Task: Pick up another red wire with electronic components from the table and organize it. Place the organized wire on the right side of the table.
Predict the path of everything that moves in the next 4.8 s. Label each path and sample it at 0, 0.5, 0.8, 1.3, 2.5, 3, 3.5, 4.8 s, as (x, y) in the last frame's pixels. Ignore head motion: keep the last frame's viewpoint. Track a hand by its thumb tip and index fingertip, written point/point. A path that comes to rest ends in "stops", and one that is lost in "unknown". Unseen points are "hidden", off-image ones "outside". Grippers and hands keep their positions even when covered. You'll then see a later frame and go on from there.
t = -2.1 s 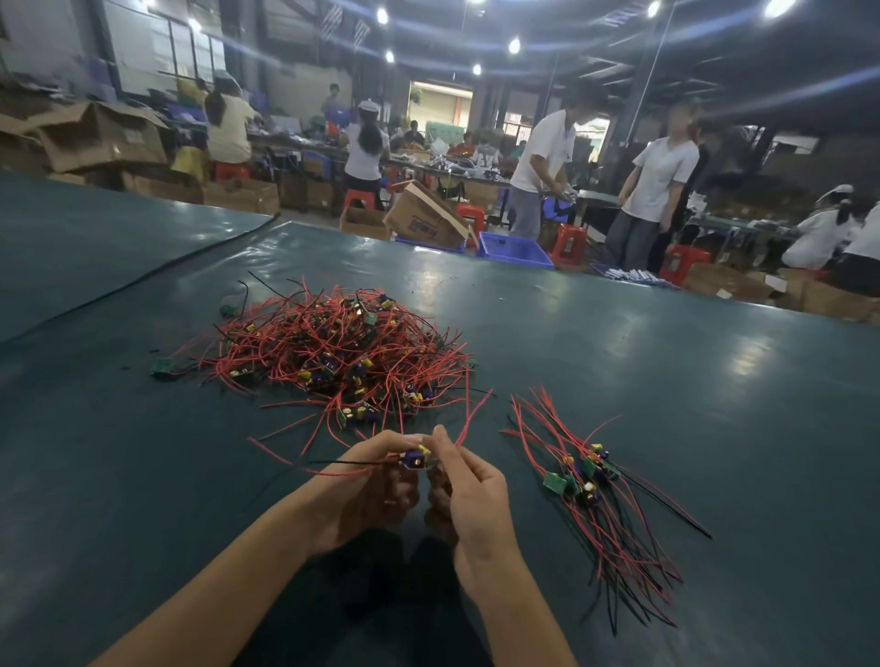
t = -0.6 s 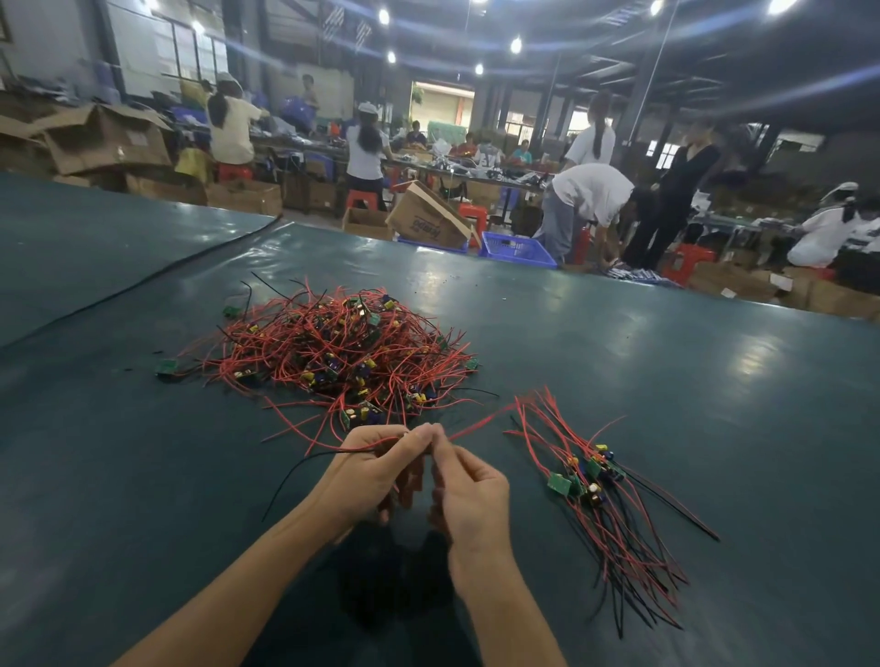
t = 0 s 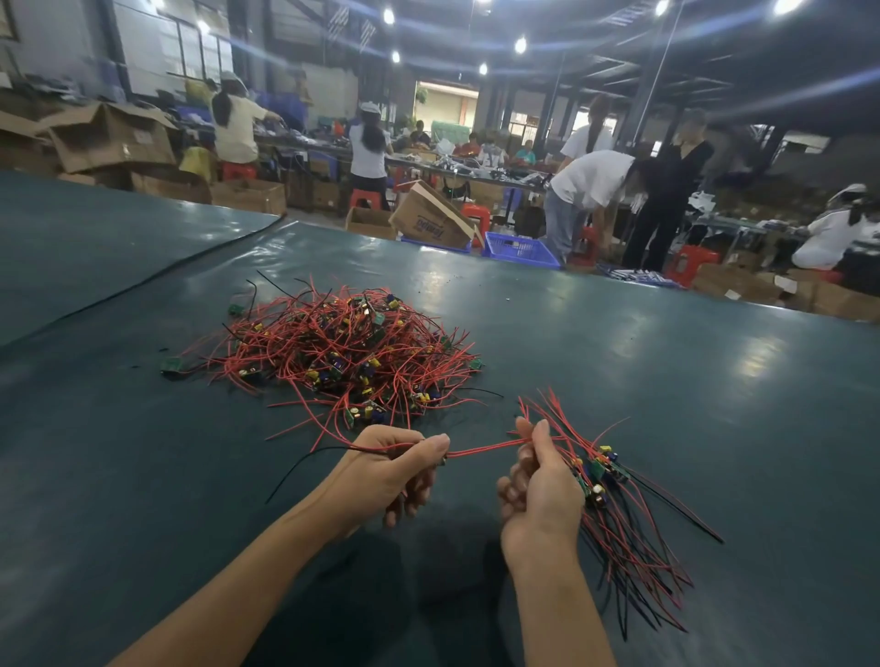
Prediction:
small circuit board with red and black wires: (432, 455) (425, 452) (526, 438) (592, 476) (594, 488) stops
small circuit board with red and black wires: (364, 413) (364, 413) (364, 413) (364, 413) (365, 413) (360, 418) (368, 399) (450, 454)
left hand: (449, 433)/(429, 482) (435, 424)/(440, 474) (406, 400)/(423, 452) (387, 441)/(380, 415) (368, 443)/(379, 411) (371, 450)/(375, 444) (351, 379)/(358, 381) (440, 450)/(450, 450)
right hand: (535, 419)/(511, 422) (433, 426)/(399, 482) (537, 435)/(506, 462) (595, 454)/(556, 445) (546, 441)/(519, 441) (544, 442)/(518, 442) (521, 434)/(492, 439) (453, 428)/(434, 460)

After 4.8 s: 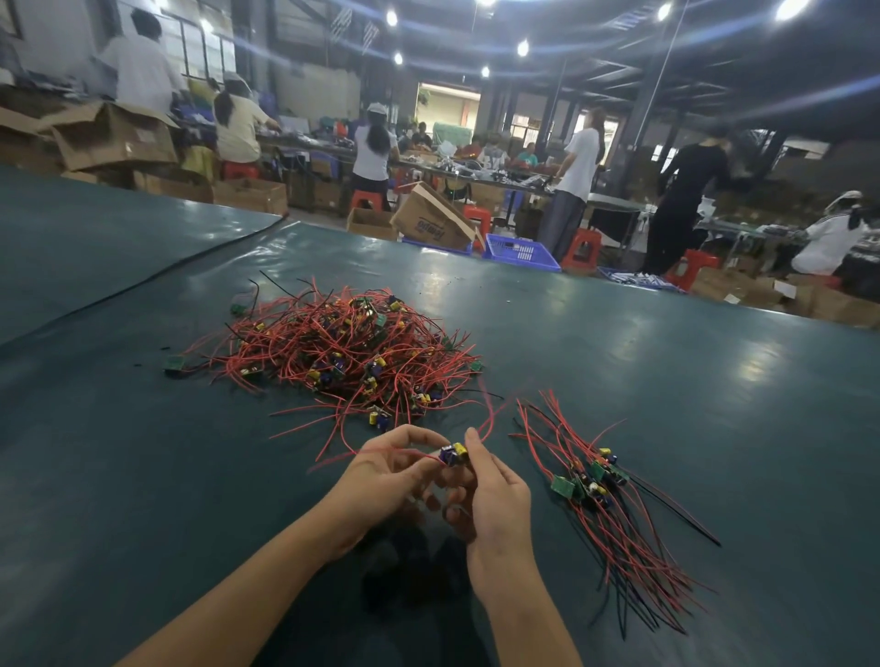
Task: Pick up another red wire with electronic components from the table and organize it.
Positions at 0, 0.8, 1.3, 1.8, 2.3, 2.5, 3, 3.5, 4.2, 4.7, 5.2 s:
small circuit board with red and black wires: (452, 454) (410, 417) (413, 429) (381, 415) (427, 446) (426, 445) (422, 451) (417, 448) (408, 447) (412, 451) (399, 405)
left hand: (442, 451)/(451, 451) (390, 396)/(405, 414) (417, 407)/(413, 419) (381, 396)/(389, 409) (440, 437)/(432, 436) (448, 440)/(435, 445) (436, 441)/(437, 468) (427, 442)/(432, 466) (417, 440)/(426, 461) (428, 450)/(429, 473) (401, 398)/(411, 423)
right hand: (454, 429)/(435, 460) (430, 466)/(419, 435) (457, 436)/(425, 423) (413, 453)/(419, 434) (444, 431)/(417, 435) (444, 430)/(420, 435) (441, 434)/(425, 442) (483, 428)/(472, 433) (444, 428)/(427, 458) (530, 435)/(513, 426) (538, 430)/(499, 430)

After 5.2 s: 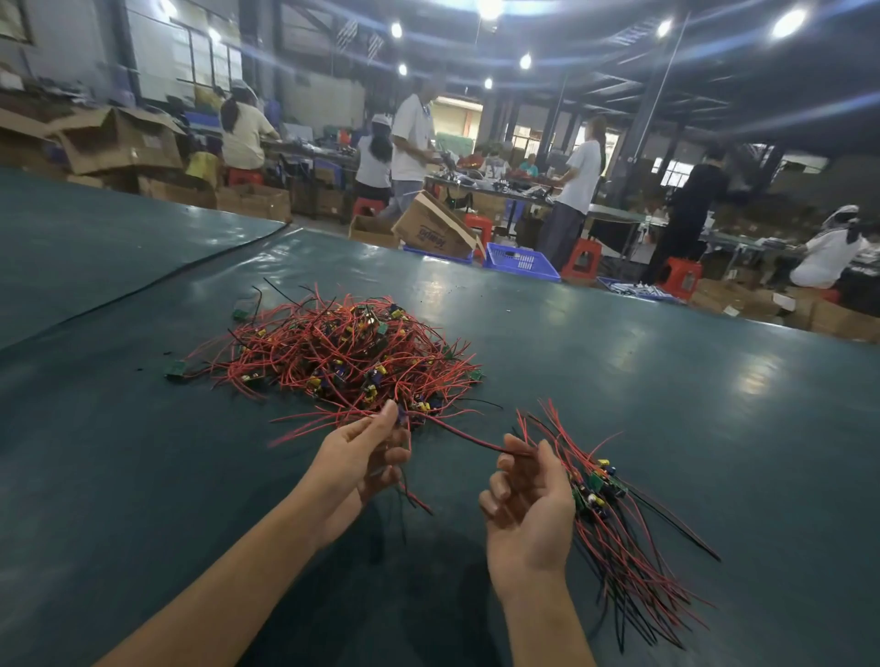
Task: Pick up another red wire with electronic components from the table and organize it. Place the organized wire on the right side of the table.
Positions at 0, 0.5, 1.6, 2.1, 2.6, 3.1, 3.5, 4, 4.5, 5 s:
small circuit board with red and black wires: (400, 414) (409, 438) (430, 443) (422, 452) (420, 458) (403, 438) (426, 455) (426, 458) (431, 471) (581, 476)
left hand: (402, 406)/(411, 432) (408, 411)/(405, 470) (434, 426)/(449, 459) (436, 437)/(439, 474) (434, 439)/(414, 482) (423, 427)/(416, 469) (444, 446)/(443, 485) (453, 452)/(434, 492) (443, 485)/(425, 471) (387, 447)/(381, 424)
right hand: (537, 441)/(499, 440) (440, 434)/(406, 459) (442, 442)/(435, 441) (440, 443)/(427, 442) (505, 439)/(499, 430) (481, 429)/(469, 429) (444, 440)/(428, 443) (532, 432)/(512, 441) (426, 452)/(418, 470) (566, 463)/(578, 457)

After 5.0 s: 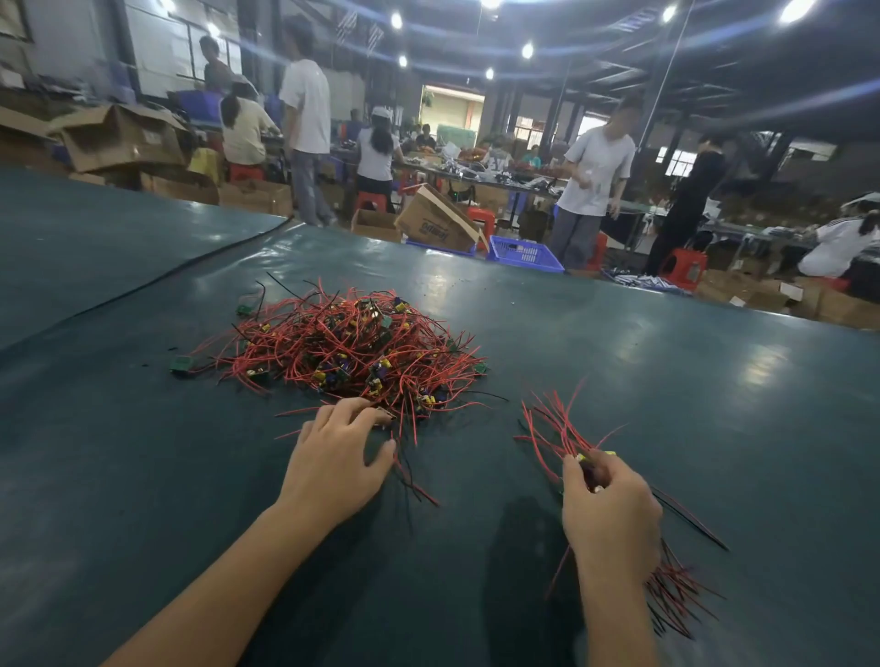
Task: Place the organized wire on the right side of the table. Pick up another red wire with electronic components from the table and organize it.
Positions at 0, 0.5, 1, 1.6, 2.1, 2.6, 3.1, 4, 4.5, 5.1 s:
small circuit board with red and black wires: (588, 468) (570, 470) (549, 473) stops
small circuit board with red and black wires: (385, 418) (385, 418) (388, 425) (384, 439) (389, 400) (431, 454) (440, 437) (427, 448) (414, 444) (424, 451)
left hand: (393, 440)/(387, 417) (383, 442)/(356, 415) (380, 451)/(389, 398) (391, 440)/(394, 424) (403, 403)/(394, 402) (435, 451)/(448, 450) (435, 427)/(440, 485) (433, 430)/(422, 490) (431, 426)/(402, 480) (442, 432)/(416, 483)
right hand: (573, 455)/(585, 449) (485, 451)/(499, 424) (454, 460)/(462, 435) (487, 471)/(516, 446) (523, 432)/(454, 431) (432, 453)/(425, 450) (452, 442)/(437, 437) (455, 436)/(434, 448) (525, 429)/(514, 430) (504, 428)/(487, 430)

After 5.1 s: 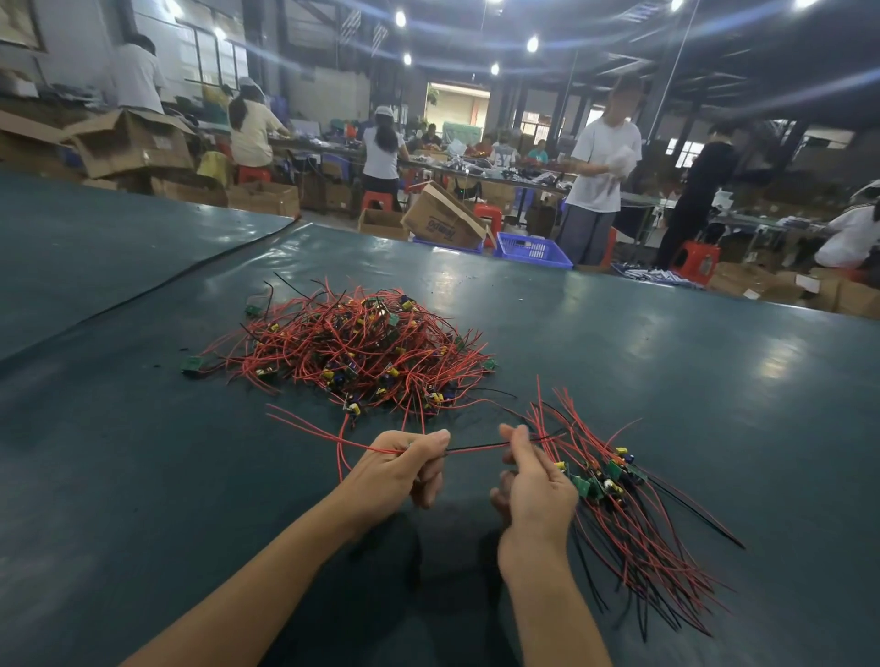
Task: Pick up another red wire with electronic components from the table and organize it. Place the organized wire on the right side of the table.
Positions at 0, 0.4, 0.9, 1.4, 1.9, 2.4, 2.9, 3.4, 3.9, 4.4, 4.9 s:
small circuit board with red and black wires: (432, 448) (429, 433) (399, 389) (431, 450) (465, 437) (445, 446) (441, 435) (449, 445) (428, 435) (519, 447) (538, 471)
left hand: (450, 429)/(424, 481) (438, 419)/(436, 451) (397, 388)/(414, 399) (452, 418)/(440, 471) (473, 469)/(465, 466) (451, 431)/(449, 472) (448, 421)/(432, 470) (456, 436)/(443, 481) (454, 437)/(407, 470) (439, 441)/(430, 451) (370, 428)/(368, 417)
right hand: (513, 425)/(496, 427) (557, 425)/(534, 426) (589, 426)/(516, 417) (445, 427)/(425, 462) (471, 431)/(451, 449) (460, 431)/(443, 443) (544, 423)/(524, 430) (493, 426)/(482, 429) (482, 425)/(479, 437) (509, 434)/(509, 428) (518, 458)/(523, 438)

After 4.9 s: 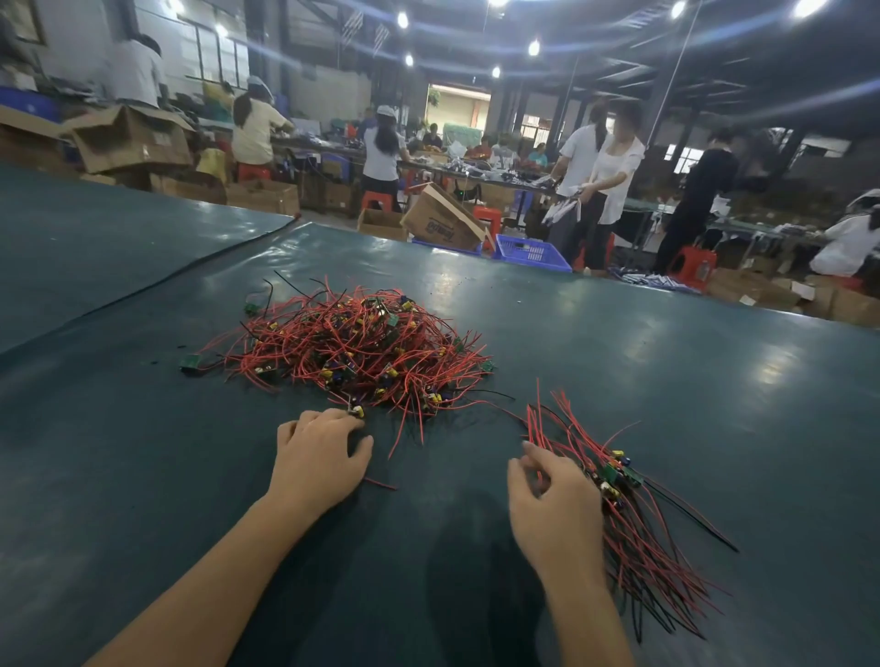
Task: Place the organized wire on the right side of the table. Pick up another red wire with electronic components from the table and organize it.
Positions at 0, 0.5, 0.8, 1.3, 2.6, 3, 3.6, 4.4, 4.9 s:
small circuit board with red and black wires: (535, 472) (555, 497) (555, 497) (555, 497) (555, 497) (555, 497) hidden hidden hidden
small circuit board with red and black wires: (355, 411) (410, 392) (465, 432) (458, 444) (454, 441) (455, 447) (437, 434) (434, 417) (395, 391)
left hand: (367, 428)/(366, 416) (395, 410)/(408, 407) (433, 436)/(440, 440) (423, 440)/(427, 450) (475, 440)/(471, 462) (468, 437)/(463, 471) (450, 424)/(448, 458) (441, 416)/(446, 442) (389, 377)/(409, 413)
right hand: (515, 459)/(521, 439) (459, 446)/(444, 450) (485, 427)/(454, 430) (482, 434)/(467, 444) (475, 437)/(464, 447) (467, 436)/(458, 446) (538, 423)/(528, 434) (553, 427)/(537, 427) (563, 421)/(495, 421)

